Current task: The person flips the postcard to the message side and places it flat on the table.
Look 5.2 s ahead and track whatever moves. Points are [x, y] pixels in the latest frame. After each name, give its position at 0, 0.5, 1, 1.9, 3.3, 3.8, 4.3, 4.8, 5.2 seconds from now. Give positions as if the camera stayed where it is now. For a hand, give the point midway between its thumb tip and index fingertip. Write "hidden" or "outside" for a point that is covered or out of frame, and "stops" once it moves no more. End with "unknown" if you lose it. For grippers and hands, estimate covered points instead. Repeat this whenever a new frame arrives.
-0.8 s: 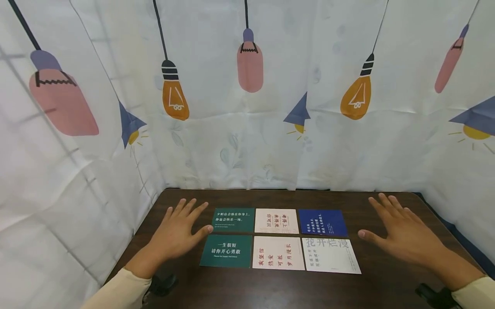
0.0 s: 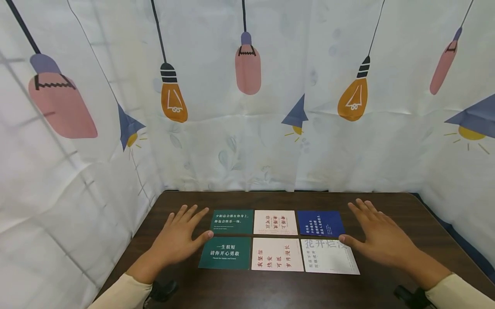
right hand: [340, 222] [328, 226] [319, 228] [308, 231] [296, 236] [290, 239] [284, 241] [279, 243] [275, 245]

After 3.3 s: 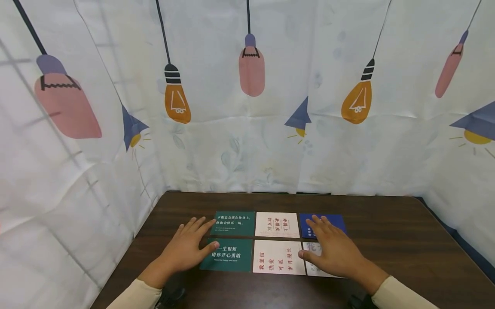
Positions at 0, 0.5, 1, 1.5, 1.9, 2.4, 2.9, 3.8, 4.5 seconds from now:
right hand: [298, 239] [292, 241] [286, 243] [281, 246] [277, 248] [272, 249] [267, 250] [259, 251] [252, 253]

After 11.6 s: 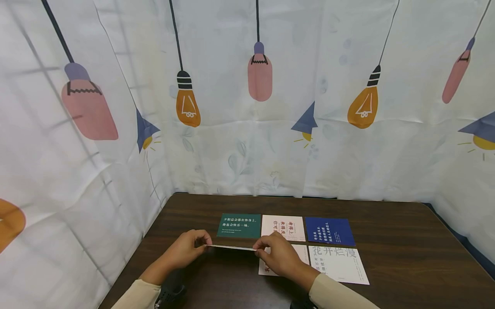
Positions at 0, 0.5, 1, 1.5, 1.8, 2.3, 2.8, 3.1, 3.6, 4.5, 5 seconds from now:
left hand: [200, 250] [199, 254] [200, 249] [203, 255] [203, 256] [203, 259] [204, 258] [203, 258] [205, 256] [224, 254] [231, 254]
right hand: [247, 254] [248, 257] [248, 257] [245, 257] [245, 260] [245, 259] [245, 260] [245, 261] [247, 260] [260, 255] [267, 255]

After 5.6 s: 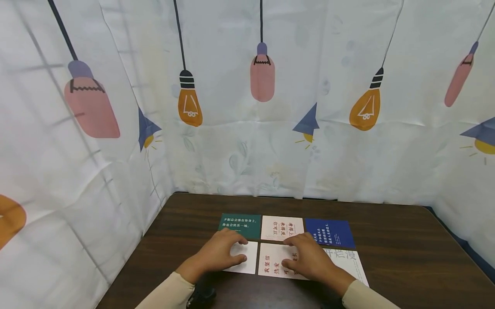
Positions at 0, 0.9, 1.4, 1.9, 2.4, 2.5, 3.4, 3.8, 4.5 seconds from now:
left hand: [239, 255] [246, 253] [249, 253] [251, 254] [254, 254] [254, 254] [255, 256] [255, 255] [253, 252]
right hand: [276, 257] [286, 258] [292, 258] [297, 260] [297, 262] [297, 262] [296, 263] [296, 262] [298, 254]

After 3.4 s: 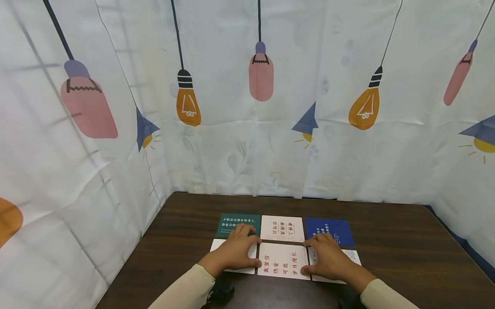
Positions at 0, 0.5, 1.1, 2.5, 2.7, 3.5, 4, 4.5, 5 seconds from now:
pale pink postcard with red writing: [283, 260] [283, 259] [283, 256] [284, 249] [285, 249] [285, 253] [284, 255] stops

